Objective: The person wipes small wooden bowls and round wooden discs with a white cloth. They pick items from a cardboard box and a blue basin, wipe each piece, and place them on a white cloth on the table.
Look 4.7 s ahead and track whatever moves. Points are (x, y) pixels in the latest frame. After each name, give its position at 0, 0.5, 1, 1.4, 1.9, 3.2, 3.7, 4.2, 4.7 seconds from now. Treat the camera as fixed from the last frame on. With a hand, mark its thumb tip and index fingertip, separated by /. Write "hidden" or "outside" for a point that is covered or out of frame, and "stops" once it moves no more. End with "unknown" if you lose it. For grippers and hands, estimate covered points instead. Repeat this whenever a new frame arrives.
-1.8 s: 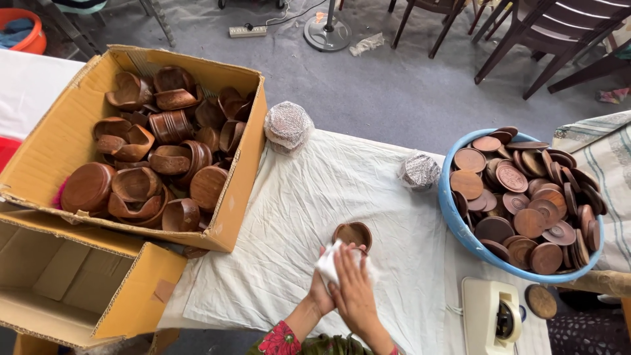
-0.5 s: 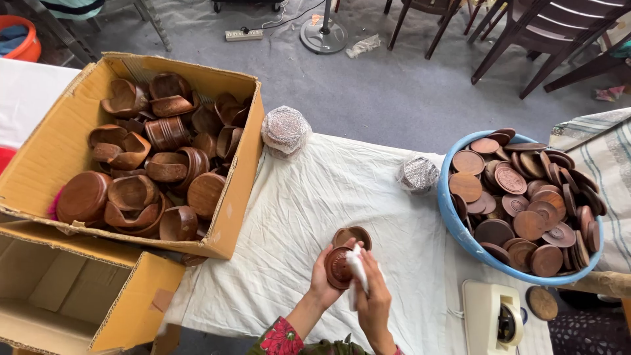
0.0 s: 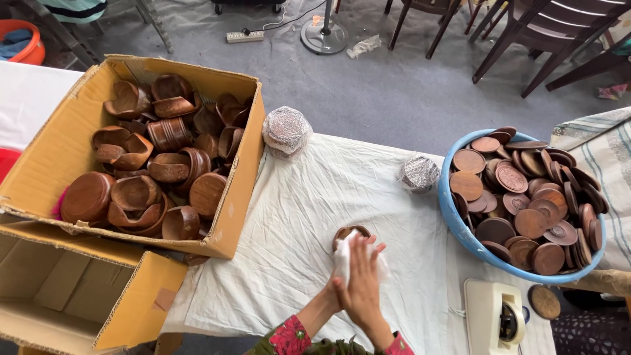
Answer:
white wiping cloth: (349, 259) (375, 258) (378, 268) (351, 257) (368, 261) (382, 283) (407, 286) (403, 290) (398, 291)
carved reddish wooden disc: (344, 268) (349, 269) (354, 270) hidden hidden (361, 289) (357, 243) stops
left hand: (350, 248)/(373, 239) (361, 273)/(364, 242) (343, 249)/(355, 244) (337, 248)/(363, 245) (360, 270)/(358, 247) (365, 313)/(361, 268) (359, 262)/(354, 219) (356, 264)/(354, 222) (364, 267)/(347, 221)
right hand: (338, 275)/(357, 240) (385, 261)/(368, 248) (375, 266)/(371, 260) (352, 268)/(356, 245) (375, 261)/(363, 249) (378, 279)/(378, 277) (410, 280)/(409, 275) (406, 282)/(404, 278) (406, 283)/(401, 277)

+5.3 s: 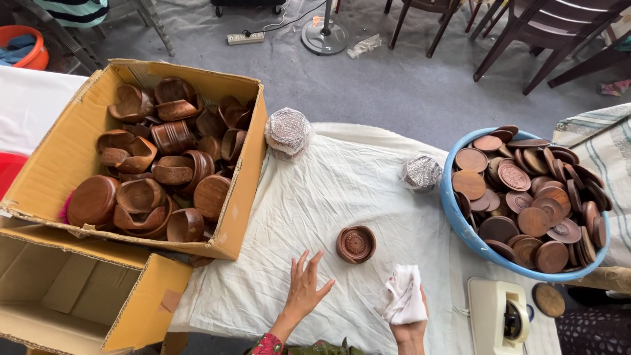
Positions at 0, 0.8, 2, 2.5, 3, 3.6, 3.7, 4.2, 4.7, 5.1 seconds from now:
white wiping cloth: (403, 295) (399, 317) hidden hidden (461, 339) (439, 307) (435, 299) (370, 259) (356, 261) (391, 249)
carved wooden disc: (514, 177) (514, 177) (514, 177) (509, 186) (511, 177) (372, 233) (355, 244) hidden hidden hidden
left hand: (333, 283)/(318, 251) (361, 262)/(358, 239) (501, 187)/(520, 174) (511, 195)/(512, 185) (521, 184)/(513, 174) (365, 224)/(366, 208) (339, 233)/(346, 217) (347, 253)/(375, 244) (353, 251)/(384, 245) (402, 293)/(389, 250)
right hand: (419, 285)/(408, 272) (419, 305)/(410, 295) unknown

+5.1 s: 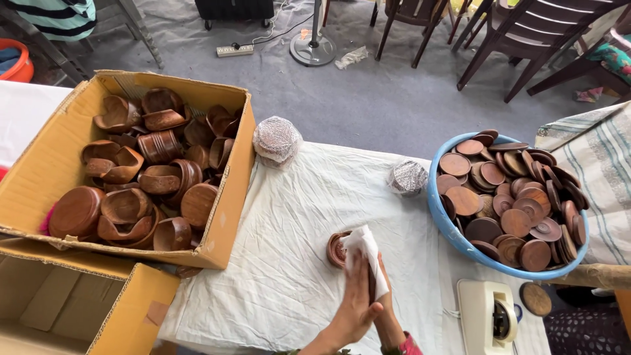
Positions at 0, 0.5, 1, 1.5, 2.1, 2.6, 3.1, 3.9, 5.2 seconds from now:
white wiping cloth: (367, 254) (369, 279) (337, 272) (332, 275) (344, 278) (359, 271) (347, 276) (386, 306) (378, 288)
carved wooden disc: hidden (352, 284) hidden hidden hidden (346, 288) (344, 280) (341, 266) (347, 246)
left hand: (371, 297)/(362, 255) (336, 263)/(336, 239) (331, 259)/(354, 250) (330, 258)/(354, 247) (341, 258)/(342, 244) (338, 258)/(361, 256) (331, 257)/(356, 251) (340, 257)/(340, 250) (376, 289)/(371, 276)
right hand: (380, 260)/(364, 249) (372, 273)/(363, 266) (337, 286)/(339, 258) (332, 279)/(336, 251) (351, 278)/(346, 262) (359, 274)/(361, 259) (350, 280)/(353, 255) (380, 311)/(385, 301) (394, 288)/(382, 282)

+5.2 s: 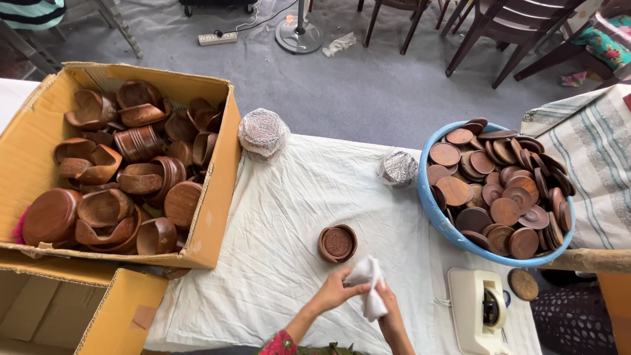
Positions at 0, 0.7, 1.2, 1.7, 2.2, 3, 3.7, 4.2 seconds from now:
white wiping cloth: (368, 285) (322, 277) (314, 272) (349, 263) (337, 281) (330, 302) (354, 288) (362, 287)
dark brown wooden disc: (524, 243) (518, 240) (429, 251) hidden hidden hidden hidden hidden
left hand: (366, 286)/(361, 273) (318, 273)/(315, 270) (305, 261)/(303, 259) (367, 305)/(365, 288) (320, 255)/(350, 254) (319, 257)/(349, 248) (332, 262)/(351, 244) (365, 278)/(350, 240)
right hand: (384, 284)/(372, 278) (499, 236)/(527, 229) (444, 250)/(449, 236) (366, 265)/(360, 260) (344, 274)/(356, 246) (322, 298)/(323, 266) (356, 276)/(357, 246) (368, 268)/(359, 256)

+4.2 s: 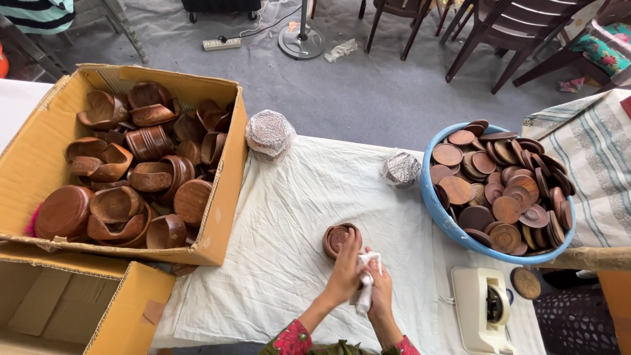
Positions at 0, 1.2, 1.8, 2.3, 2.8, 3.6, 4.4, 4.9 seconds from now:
white wiping cloth: (368, 279) (371, 282) (357, 267) (347, 269) (369, 279) (383, 291) (371, 292) (362, 298)
dark brown wooden disc: hidden (366, 271) (346, 270) (353, 268) (359, 266) (346, 256) (349, 281) (343, 289)
left hand: (371, 269)/(356, 232) (384, 281)/(358, 236) (327, 245)/(353, 243) (324, 248)/(358, 246) (353, 267)/(362, 265) (341, 263)/(341, 252) (345, 257)/(345, 245) (348, 304)/(349, 273)
right hand: (374, 260)/(364, 249) (375, 261)/(357, 249) (358, 261)/(362, 244) (340, 276)/(344, 249) (365, 280)/(367, 259) (385, 273)/(382, 268) (371, 280)/(370, 275) (357, 288)/(358, 280)

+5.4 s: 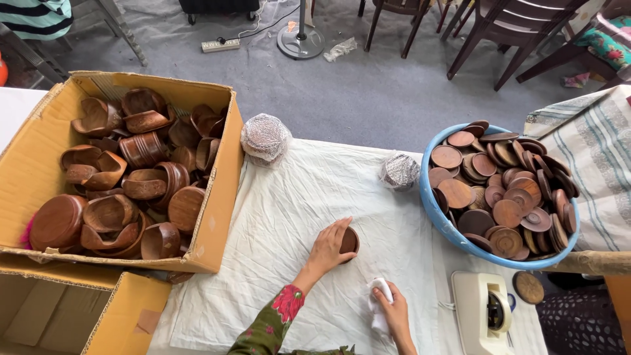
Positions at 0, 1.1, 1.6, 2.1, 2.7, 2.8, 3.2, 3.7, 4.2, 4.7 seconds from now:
white wiping cloth: (381, 303) (374, 300) (347, 287) (344, 293) (342, 294) (342, 295) (344, 296) (335, 293) (375, 278) (370, 275)
dull olive-brown wooden disc: hidden hidden hidden hidden hidden hidden (487, 176) (374, 278) hidden hidden
left hand: (354, 257)/(348, 217) (349, 268)/(341, 252) (339, 282)/(340, 279) (338, 288)/(337, 280) (335, 289)/(333, 284) (334, 289)/(333, 284) (338, 287)/(337, 283) (332, 285)/(332, 279) (370, 286)/(355, 259) (333, 293)/(332, 285)
right hand: (375, 290)/(376, 283) (377, 282)/(369, 275) (378, 262)/(371, 254) (488, 171)/(498, 159) (481, 153)/(497, 154) (482, 159)/(495, 157) (495, 174)/(496, 166) (387, 274)/(386, 267) (412, 274)/(416, 266) (356, 288)/(370, 262)

